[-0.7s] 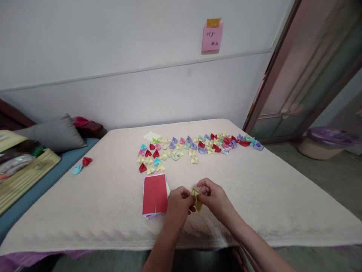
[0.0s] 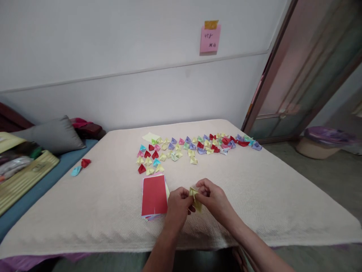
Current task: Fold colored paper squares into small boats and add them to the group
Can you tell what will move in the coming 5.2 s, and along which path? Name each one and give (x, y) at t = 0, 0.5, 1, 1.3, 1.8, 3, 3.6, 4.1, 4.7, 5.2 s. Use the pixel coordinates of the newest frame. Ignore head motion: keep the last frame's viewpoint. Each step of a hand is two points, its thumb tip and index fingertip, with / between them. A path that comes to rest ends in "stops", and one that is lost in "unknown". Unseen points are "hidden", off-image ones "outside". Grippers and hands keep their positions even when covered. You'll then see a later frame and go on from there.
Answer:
yellow paper boat: (195, 199) (192, 189) (203, 179) (201, 159) stops
red paper sheet: (154, 195) (154, 195) (154, 195) (154, 195) (154, 195) (155, 187) (155, 188) (154, 185) (154, 191) (175, 194)
left hand: (193, 197)/(192, 198) (191, 193)/(189, 196) (183, 186)/(182, 186) (175, 181)/(175, 182) (166, 177)/(167, 180) (167, 197)/(160, 191) (162, 197)/(159, 192) (155, 193)/(157, 196) (159, 186)/(154, 196) (167, 181)/(163, 190)
right hand: (199, 194)/(197, 188) (196, 193)/(198, 200) (211, 176)/(209, 181) (206, 157)/(207, 159) (206, 159)/(207, 162) (189, 203)/(190, 206) (188, 205)/(189, 207) (187, 205)/(188, 208) (188, 205)/(188, 209) (187, 186)/(180, 184)

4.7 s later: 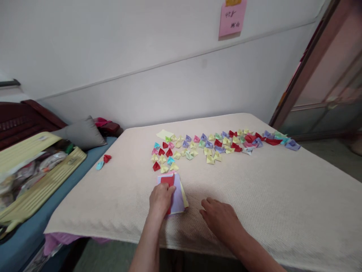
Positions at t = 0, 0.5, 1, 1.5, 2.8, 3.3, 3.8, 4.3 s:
red paper sheet: (169, 189) (191, 195) (203, 193) (202, 180) (211, 182) (198, 182) (197, 181) (201, 183)
left hand: (174, 185)/(169, 195) (182, 182)/(178, 191) (193, 187)/(191, 194) (191, 184)/(191, 192) (202, 196)/(202, 178) (197, 185)/(199, 184) (195, 183)/(198, 181) (196, 185)/(200, 184)
right hand: (205, 208)/(205, 212) (205, 190)/(196, 186) (213, 189)/(212, 185) (216, 184)/(219, 193) (220, 184)/(219, 180) (223, 183)/(220, 179) (215, 194)/(207, 186) (213, 196)/(208, 190)

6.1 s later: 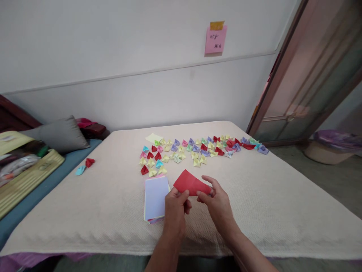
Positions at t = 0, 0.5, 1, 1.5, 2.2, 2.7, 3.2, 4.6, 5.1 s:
red paper sheet: (191, 184) (184, 178) (194, 182) (196, 180) (198, 181) (200, 183) (194, 189) (194, 193) (195, 194)
left hand: (190, 190)/(188, 193) (178, 182)/(177, 184) (190, 191)/(191, 181) (190, 193)/(185, 175) (194, 193)/(188, 178) (193, 193)/(179, 175) (188, 188)/(187, 182) (186, 190)/(179, 173) (185, 192)/(188, 192)
right hand: (198, 190)/(202, 177) (201, 189)/(205, 176) (198, 195)/(195, 183) (198, 193)/(196, 191) (201, 188)/(207, 191) (201, 188)/(208, 175) (201, 194)/(197, 182) (203, 195)/(198, 190) (203, 194)/(199, 191)

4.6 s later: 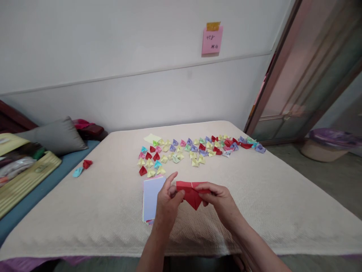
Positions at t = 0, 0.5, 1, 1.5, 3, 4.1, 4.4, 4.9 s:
left hand: (184, 190)/(177, 173) (183, 192)/(187, 192) (183, 192)/(184, 191) (184, 193)/(184, 187) (187, 198)/(189, 187) (186, 195)/(187, 185) (189, 195)/(190, 190) (191, 195)/(194, 194)

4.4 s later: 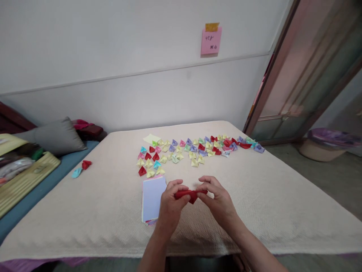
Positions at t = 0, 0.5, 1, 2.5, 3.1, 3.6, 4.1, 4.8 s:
red paper sheet: (191, 196) (192, 196) (194, 195) (189, 193) (193, 194) (191, 195) (188, 202) (188, 198)
left hand: (188, 195)/(189, 190) (190, 195)/(193, 194) (186, 190)/(188, 194) (189, 191)/(194, 193) (197, 197)/(198, 198) (185, 187)/(184, 185) (187, 192)/(184, 191) (180, 189)/(178, 188)
right hand: (200, 192)/(197, 194) (195, 196)/(193, 195) (199, 193)/(197, 196) (197, 189)/(197, 195) (195, 189)/(196, 196) (193, 192)/(193, 198) (188, 197)/(188, 201) (190, 194)/(191, 199)

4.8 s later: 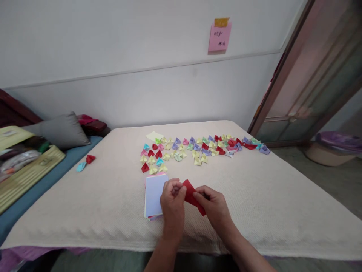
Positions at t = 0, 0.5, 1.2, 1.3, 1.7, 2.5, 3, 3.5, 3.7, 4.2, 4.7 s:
left hand: (184, 187)/(182, 185) (183, 186)/(181, 184) (181, 185)/(179, 183) (181, 185)/(180, 185) (186, 187)/(182, 185) (183, 186)/(184, 185) (186, 187)/(186, 185) (187, 189)/(188, 187) (186, 189)/(189, 188) (182, 183)/(188, 189) (184, 184)/(188, 195)

